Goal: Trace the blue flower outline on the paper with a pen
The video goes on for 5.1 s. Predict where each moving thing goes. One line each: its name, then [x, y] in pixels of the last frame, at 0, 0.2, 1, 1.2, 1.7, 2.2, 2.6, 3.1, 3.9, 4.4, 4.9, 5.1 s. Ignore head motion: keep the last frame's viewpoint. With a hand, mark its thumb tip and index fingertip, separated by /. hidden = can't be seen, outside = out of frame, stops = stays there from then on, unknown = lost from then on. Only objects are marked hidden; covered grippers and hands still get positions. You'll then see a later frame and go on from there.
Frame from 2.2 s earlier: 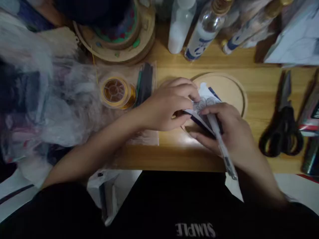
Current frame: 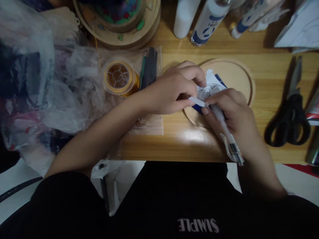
clear pen with white grip: [227, 132] [236, 130] [220, 132] [220, 132] [220, 133] [221, 133] [221, 132] [223, 132] [222, 133] [221, 132] [212, 130] [208, 128]
flower pattern paper with blue carbon backing: [209, 92] [209, 92] [208, 96] [209, 95] [210, 96] [211, 96] [212, 94] [214, 96] [213, 97] [208, 95] [200, 100] [198, 99]
left hand: [195, 103]/[188, 107] [195, 103]/[189, 107] [187, 104]/[198, 103] [188, 103]/[200, 100] [199, 105]/[186, 116] [204, 118]/[199, 114] [208, 118]/[201, 112] [214, 124]/[202, 120] [213, 127]/[203, 120] [196, 116]/[191, 119] unknown
right hand: [203, 109]/[200, 108] [205, 109]/[202, 107] [200, 108]/[202, 105] [201, 108]/[202, 105] [205, 108]/[201, 106] [206, 107]/[201, 105] [205, 108]/[204, 105] [208, 108]/[206, 104] [207, 110]/[206, 105] [204, 109]/[203, 106] [202, 107]/[197, 105] [200, 107]/[196, 103]

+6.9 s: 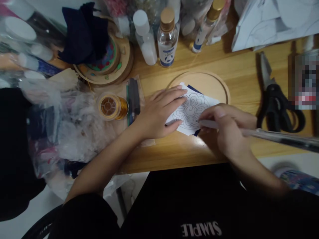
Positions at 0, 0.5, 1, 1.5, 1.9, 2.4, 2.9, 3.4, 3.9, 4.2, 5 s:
clear pen with white grip: [254, 133] [240, 133] [236, 133] [236, 132] [235, 131] [235, 131] [235, 130] [236, 130] [241, 131] [241, 131] [238, 130]
right hand: [211, 109]/[201, 121] [197, 119]/[191, 126] [196, 119]/[190, 126] [196, 119]/[190, 126] [196, 119]/[190, 125] [197, 119]/[190, 125] [197, 121]/[192, 127] [196, 120]/[191, 127] [199, 120]/[191, 126] [199, 120]/[192, 127] [199, 121]/[193, 128]

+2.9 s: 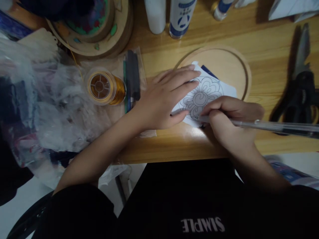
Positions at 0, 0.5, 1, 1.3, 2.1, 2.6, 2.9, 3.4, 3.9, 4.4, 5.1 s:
clear pen with white grip: [257, 125] [258, 125] [264, 126] [264, 126] [260, 125] [259, 124] [260, 124] [260, 124] [261, 130] stops
left hand: [193, 112]/[204, 88] [183, 111]/[202, 87] stops
right hand: [208, 111]/[201, 119] [207, 111]/[201, 118] [210, 110]/[200, 117] [210, 111]/[202, 119] [210, 112]/[203, 120] [211, 112]/[204, 121] [211, 112]/[203, 120] [212, 113]/[205, 122] [216, 115]/[205, 122] [215, 115]/[204, 122] [218, 114]/[207, 123]

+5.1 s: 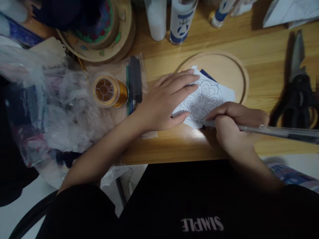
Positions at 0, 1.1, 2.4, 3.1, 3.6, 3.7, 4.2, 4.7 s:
right hand: [217, 116]/[206, 124] [221, 117]/[208, 123] [222, 116]/[210, 122] [221, 114]/[209, 120] [222, 116]/[211, 121] stops

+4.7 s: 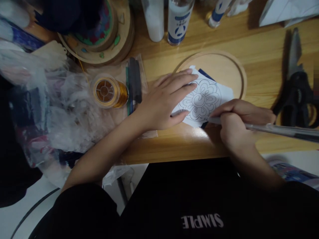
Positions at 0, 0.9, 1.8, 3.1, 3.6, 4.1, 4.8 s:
clear pen with white grip: [261, 128] [260, 128] [261, 127] [263, 126] [285, 129] [277, 142] [270, 140]
right hand: [222, 114]/[210, 120] [222, 114]/[210, 120] [222, 114]/[210, 119] [223, 114]/[211, 120] [248, 111]/[232, 113] [229, 120]/[217, 121] [226, 119]/[213, 123]

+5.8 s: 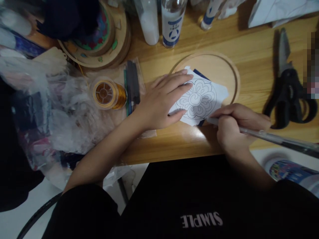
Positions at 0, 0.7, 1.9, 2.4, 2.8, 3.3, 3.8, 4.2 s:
clear pen with white grip: [259, 135] [259, 134] [265, 135] [266, 134] [267, 135] [298, 117] [281, 123] [277, 124]
right hand: [220, 116]/[210, 120] [219, 115]/[209, 119] [224, 116]/[211, 118] [224, 116]/[212, 118] [226, 115]/[213, 117] [248, 93]/[235, 97] [229, 107]/[219, 111] [228, 110]/[218, 116]

